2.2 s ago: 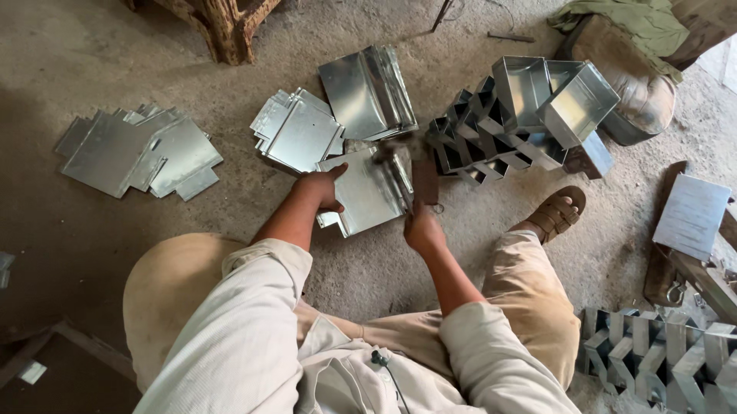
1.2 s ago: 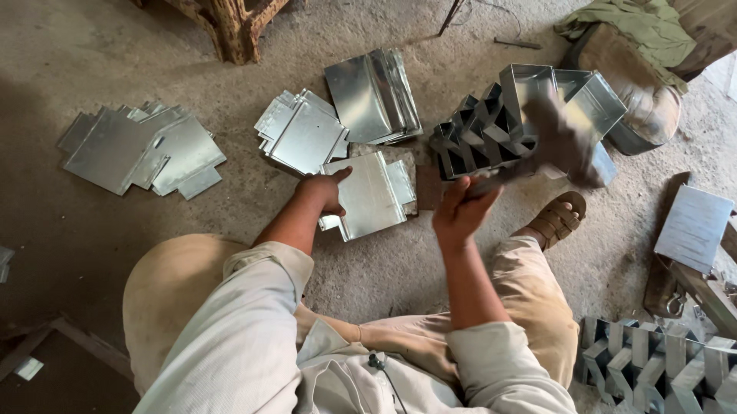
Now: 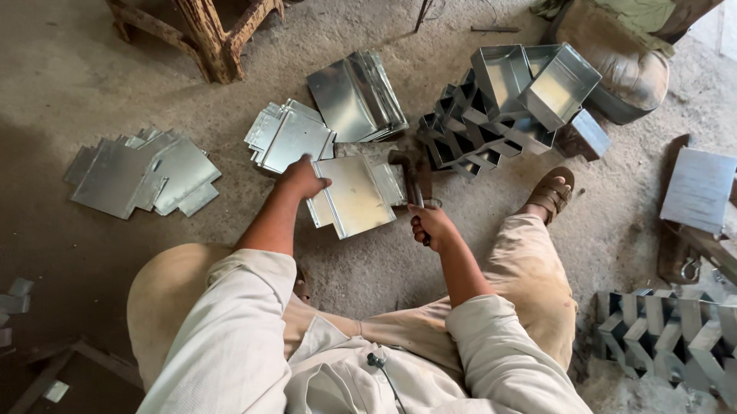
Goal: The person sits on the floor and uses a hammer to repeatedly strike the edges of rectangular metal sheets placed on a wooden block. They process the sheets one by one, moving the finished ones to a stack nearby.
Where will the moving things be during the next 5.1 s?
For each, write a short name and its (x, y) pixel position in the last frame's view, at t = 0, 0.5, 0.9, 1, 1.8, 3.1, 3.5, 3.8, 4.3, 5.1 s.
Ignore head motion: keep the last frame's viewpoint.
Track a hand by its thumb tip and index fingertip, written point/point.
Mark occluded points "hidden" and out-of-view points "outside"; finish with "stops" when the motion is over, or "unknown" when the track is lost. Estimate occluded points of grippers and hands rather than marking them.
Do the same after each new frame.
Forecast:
hammer with dark metal head: (412, 184) (451, 162) (541, 210) (538, 217) (510, 164) (469, 158) (405, 178) (437, 198) (518, 200) (388, 190)
notched galvanized metal sheet: (355, 195) (378, 146) (379, 176) (379, 177) (331, 159) (338, 161) (336, 163) (337, 162) (340, 165) (337, 168)
left hand: (328, 183)/(304, 152) (348, 159)/(341, 154) (341, 197)/(340, 192) (342, 186)/(334, 169) (311, 165)/(284, 162) (318, 170)/(280, 164) (315, 167)/(277, 161) (316, 168)/(277, 162) (316, 171)/(280, 165) (316, 174)/(285, 168)
right hand: (411, 205)/(415, 209) (441, 198)/(445, 205) (515, 203)/(496, 211) (510, 202)/(490, 214) (510, 184)/(488, 180) (466, 186)/(447, 189) (408, 195)/(409, 207) (442, 209)/(426, 212) (502, 216)/(471, 204) (398, 205)/(402, 215)

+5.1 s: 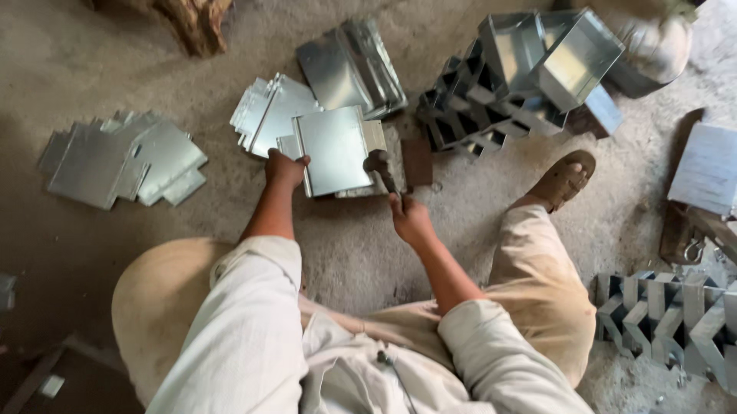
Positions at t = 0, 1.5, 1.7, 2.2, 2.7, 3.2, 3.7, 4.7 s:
hammer with dark metal head: (385, 176) (537, 184) (408, 175) (484, 205) (540, 173) (495, 136) (426, 133) (384, 170)
notched galvanized metal sheet: (332, 151) (340, 161) (339, 158) (343, 163) (342, 166) (340, 171) stops
left hand: (310, 157)/(276, 151) (314, 168)/(281, 158) (315, 166)/(281, 157) (317, 169)/(284, 161) (316, 172)/(283, 165) (316, 178)/(287, 173) (313, 178)/(288, 178) (309, 182)/(280, 174)
right hand: (395, 192)/(400, 202) (501, 193)/(481, 193) (397, 195)/(403, 202) (449, 198)/(446, 192) (504, 205)/(479, 188) (493, 166)/(472, 172) (429, 168)/(424, 177) (396, 191)/(401, 195)

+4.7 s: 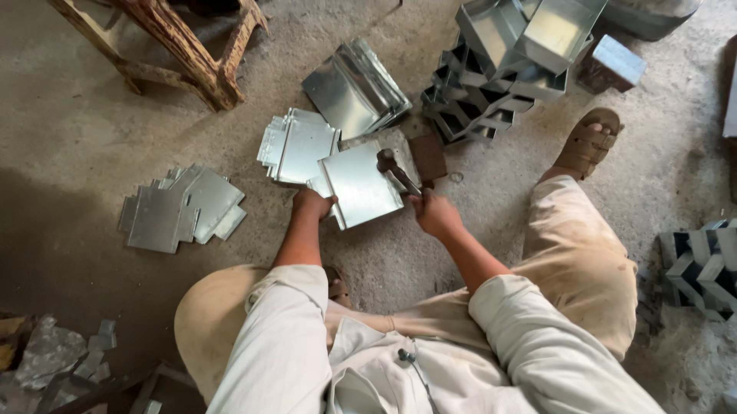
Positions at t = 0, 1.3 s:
hammer with dark metal head: (398, 174) (403, 144)
right hand: (414, 190)/(421, 194) (412, 172)/(418, 169)

